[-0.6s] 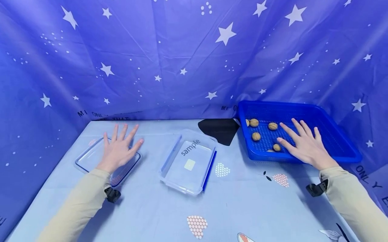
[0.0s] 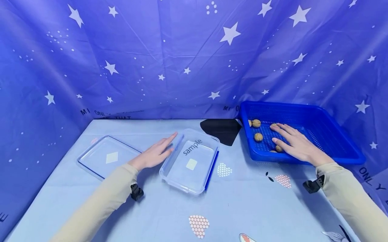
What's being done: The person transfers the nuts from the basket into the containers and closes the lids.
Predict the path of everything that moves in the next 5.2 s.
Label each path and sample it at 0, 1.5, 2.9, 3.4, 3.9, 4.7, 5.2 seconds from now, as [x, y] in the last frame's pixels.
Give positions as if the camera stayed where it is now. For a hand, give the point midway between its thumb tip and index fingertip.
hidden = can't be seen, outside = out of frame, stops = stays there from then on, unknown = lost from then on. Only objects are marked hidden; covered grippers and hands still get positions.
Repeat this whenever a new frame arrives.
clear plastic container: [190, 162] [186, 153] stops
small walnut: [279, 149] [276, 149] [252, 130] [237, 130] [218, 132] [188, 124] [176, 127]
right hand: [277, 133] [277, 149] [255, 128] [239, 129] [219, 131] [189, 124] [177, 126]

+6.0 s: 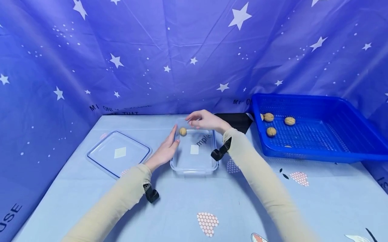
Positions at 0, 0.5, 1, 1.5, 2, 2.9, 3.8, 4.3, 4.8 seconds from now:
walnut: [288, 147] [288, 147] [288, 147] [288, 147] [288, 147] [288, 147] [283, 144] [279, 138] [272, 131]
right hand: [190, 122] [203, 119] [230, 116] [257, 119] [273, 121] [288, 141] [286, 144] [283, 135] [276, 128]

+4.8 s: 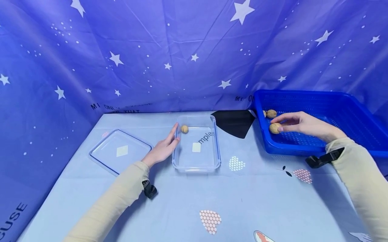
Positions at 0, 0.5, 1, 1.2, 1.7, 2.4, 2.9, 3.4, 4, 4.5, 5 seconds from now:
walnut: [275, 128] [270, 121] [250, 122] [242, 125] [226, 131] [205, 146] [209, 164] stops
right hand: [279, 125] [273, 117] [253, 120] [245, 122] [228, 129] [206, 144] [207, 149] [224, 145] [260, 131] [275, 126] [289, 128]

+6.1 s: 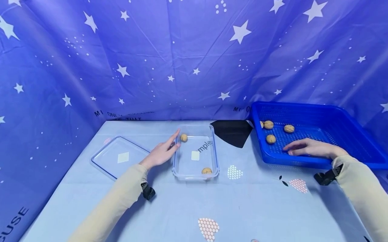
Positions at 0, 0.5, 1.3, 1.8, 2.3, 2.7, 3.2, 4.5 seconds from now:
oval walnut: hidden hidden [281, 141] [272, 139] [265, 137] [252, 138] [237, 141] [204, 156]
right hand: [291, 152] [294, 158] [282, 139] [274, 136] [266, 134] [254, 136] [239, 141] [204, 156]

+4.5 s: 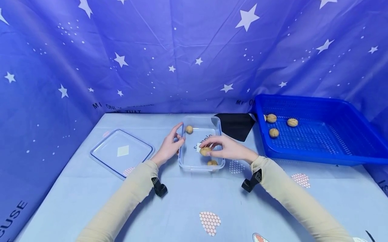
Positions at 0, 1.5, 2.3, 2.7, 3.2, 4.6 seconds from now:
right hand: [206, 151] [251, 140] [274, 124] [281, 119] [284, 111] [276, 133]

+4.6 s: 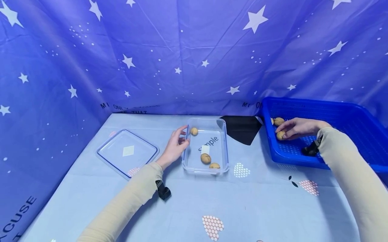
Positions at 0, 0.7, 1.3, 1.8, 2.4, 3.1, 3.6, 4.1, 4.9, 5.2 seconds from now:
walnut: [281, 135] [283, 123] [278, 121] [269, 122] [255, 126] [236, 134] [226, 142] [220, 151] [215, 147] [213, 153]
right hand: [284, 137] [287, 122] [281, 119] [272, 121] [257, 124] [239, 134] [229, 143] [222, 151] [223, 150] [230, 146]

